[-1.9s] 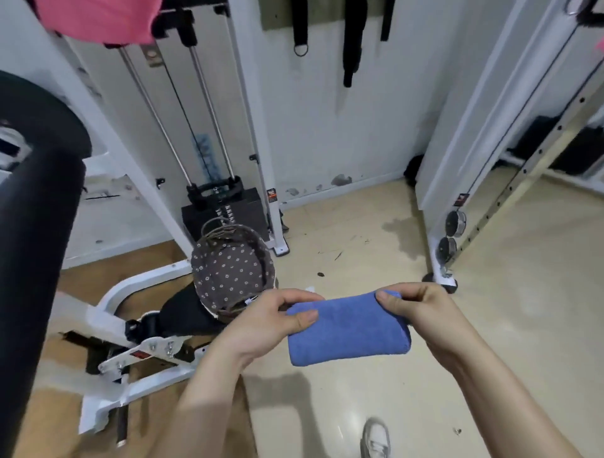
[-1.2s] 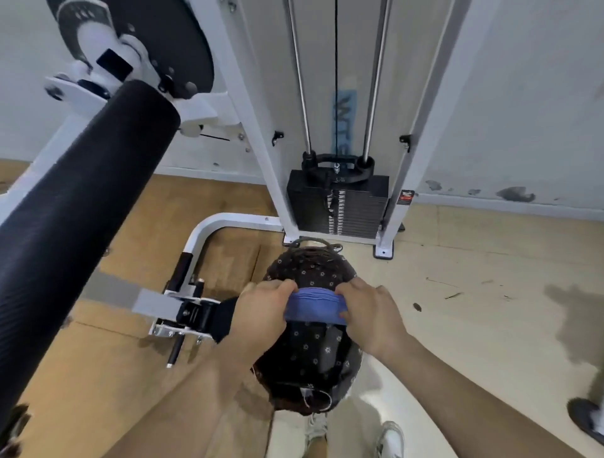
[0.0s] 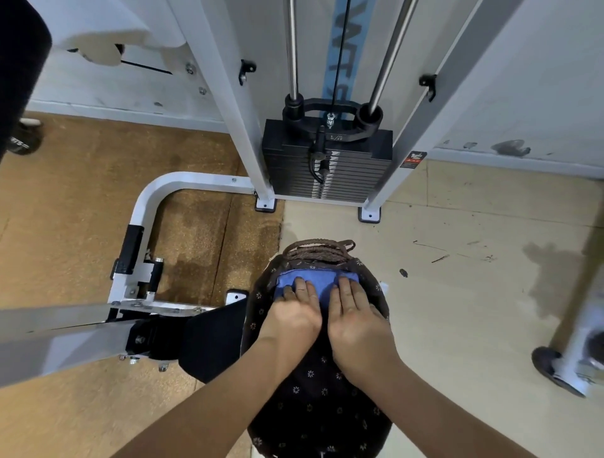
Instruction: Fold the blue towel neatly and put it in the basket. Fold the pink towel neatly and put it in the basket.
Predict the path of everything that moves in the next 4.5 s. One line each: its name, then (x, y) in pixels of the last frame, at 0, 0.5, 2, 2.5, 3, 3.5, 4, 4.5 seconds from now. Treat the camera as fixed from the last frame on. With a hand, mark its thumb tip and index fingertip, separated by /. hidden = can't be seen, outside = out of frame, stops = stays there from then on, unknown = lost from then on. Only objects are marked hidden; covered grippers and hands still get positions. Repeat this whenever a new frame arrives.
folded blue towel: (319, 282) (327, 284) (306, 289) stops
left hand: (296, 315)/(290, 294) (301, 296)/(312, 272) (401, 382)/(434, 390) unknown
right hand: (340, 322)/(343, 310) (333, 345)/(336, 317) outside unknown

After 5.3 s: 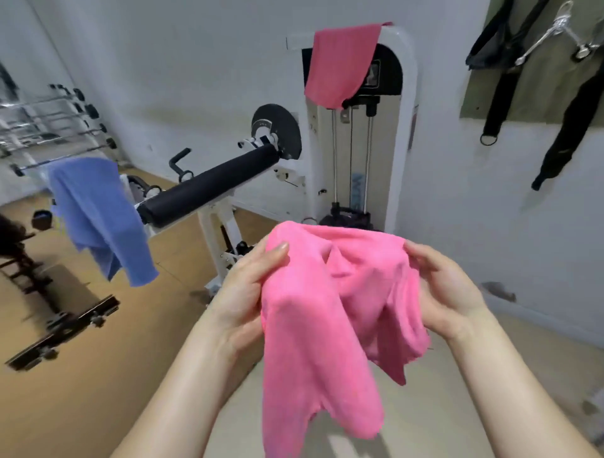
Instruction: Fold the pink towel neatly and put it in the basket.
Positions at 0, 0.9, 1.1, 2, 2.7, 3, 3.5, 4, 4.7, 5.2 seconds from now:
pink towel: (330, 316) (95, 295) (51, 275) (28, 183) (121, 166) (143, 164) (164, 172) (199, 181) (221, 180) (215, 176)
left hand: (299, 252)/(311, 231) (90, 262)/(97, 260) (36, 233)/(44, 229) (32, 147)/(28, 156) (126, 119)/(121, 124) (159, 125)/(153, 126) (186, 123)/(182, 126) (236, 129)/(234, 136) (265, 136)/(268, 136) (259, 147)/(270, 143)
right hand: (396, 247)/(366, 242) (107, 268)/(87, 253) (52, 236)/(49, 241) (17, 156)/(15, 158) (119, 147)/(118, 158) (143, 139)/(131, 141) (162, 151)/(159, 159) (201, 157)/(199, 163) (224, 157)/(217, 165) (190, 160)/(192, 163)

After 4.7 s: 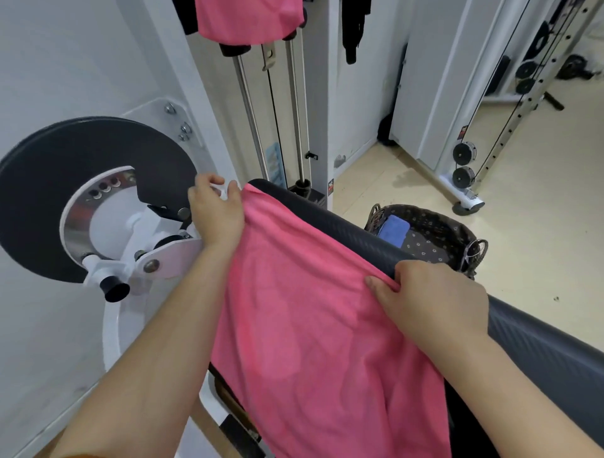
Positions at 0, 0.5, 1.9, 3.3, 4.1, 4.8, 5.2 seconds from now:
pink towel: (326, 345) (320, 367) (358, 386) (411, 428) (362, 358) outside outside
left hand: (230, 185)/(224, 185) (272, 207)/(267, 181) outside (310, 271)/(322, 262) (255, 177)/(256, 180) (433, 366)/(468, 360) (389, 324)/(398, 325)
right hand: (369, 269)/(405, 290) (397, 409)/(406, 395) outside (443, 323)/(441, 310) (414, 267)/(415, 261) (450, 366)/(436, 384) (591, 413)/(566, 418)

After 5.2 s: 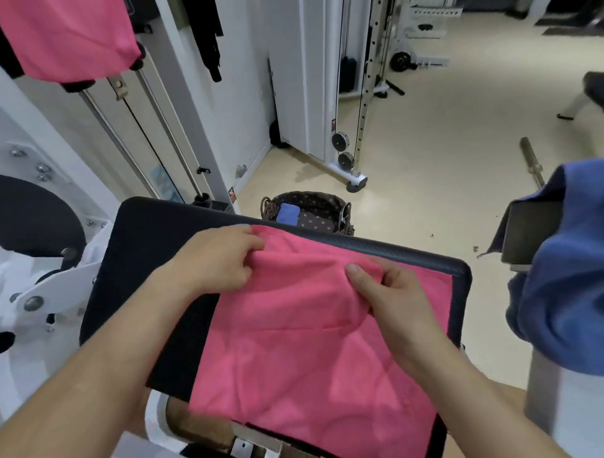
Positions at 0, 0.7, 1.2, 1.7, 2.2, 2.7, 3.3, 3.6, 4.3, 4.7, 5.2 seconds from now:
pink towel: (321, 345) (332, 346) (336, 356) (353, 367) (352, 361) (344, 349) (362, 355) (348, 343) (348, 328) (354, 333) (349, 329)
left hand: (246, 269)/(249, 266) (313, 347)/(312, 334) (266, 350)/(267, 329) outside (362, 311)/(377, 300) (426, 276)/(423, 271) (312, 250)/(313, 232) (278, 239)/(278, 236) outside/(418, 454) outside (426, 448)/(419, 446)
right hand: (343, 267)/(335, 276) (422, 280)/(420, 287) (423, 272)/(425, 279) (454, 271)/(451, 279) (448, 284)/(438, 286) (448, 276)/(444, 280) (451, 251)/(440, 250) (448, 248)/(435, 246) (448, 388)/(455, 402) (451, 385)/(465, 404) (429, 342)/(442, 358)

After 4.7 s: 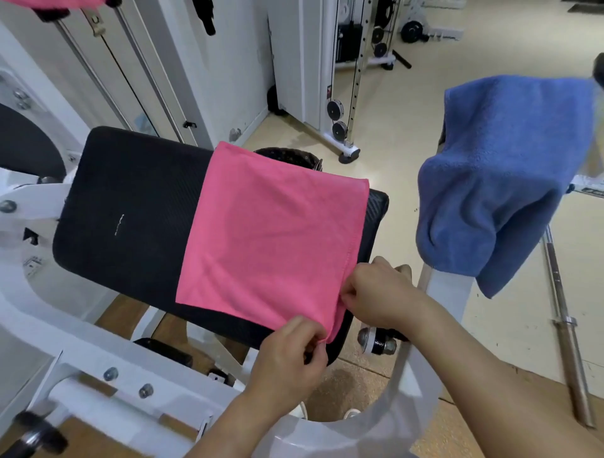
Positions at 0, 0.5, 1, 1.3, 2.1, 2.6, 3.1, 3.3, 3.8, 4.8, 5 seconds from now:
pink towel: (276, 241) (275, 240) (276, 240) (277, 238) (280, 243) (275, 239) (275, 236) (275, 235) (245, 239) (230, 236) (230, 235)
left hand: (320, 342)/(323, 341) (328, 338)/(324, 338) (334, 344)/(323, 340) (315, 348)/(322, 344) (319, 353)/(324, 352) (295, 342)/(301, 341) (335, 290)/(321, 288) (319, 308)/(319, 306) (244, 303)/(240, 298) (189, 279)/(185, 277) (190, 278)/(185, 280)
right hand: (352, 288)/(360, 302) (339, 254)/(349, 268) (358, 231)/(365, 229) (358, 177)/(365, 178) (359, 179)/(341, 169) (338, 261)/(323, 269) (327, 274)/(325, 268) (354, 229)/(334, 238) (301, 152)/(287, 157) (228, 152)/(228, 149) (227, 151)/(224, 142)

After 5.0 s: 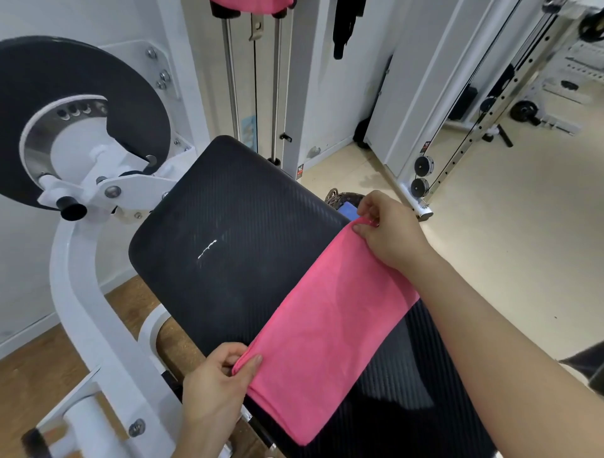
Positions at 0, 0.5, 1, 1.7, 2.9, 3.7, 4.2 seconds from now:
pink towel: (327, 326) (334, 327) (311, 277) (257, 356) (293, 308) (286, 318) (284, 318)
left hand: (262, 353)/(256, 354) (258, 367)/(254, 360) (189, 278)/(196, 271) (185, 242)/(200, 229) (206, 268)/(206, 268) (291, 304)/(285, 265) (258, 287)/(250, 249)
right hand: (357, 223)/(359, 214) (363, 227)/(350, 223) (415, 237)/(411, 226) (367, 388)/(359, 371) (339, 415)/(321, 392) (324, 358)/(337, 312) (324, 369)/(346, 317)

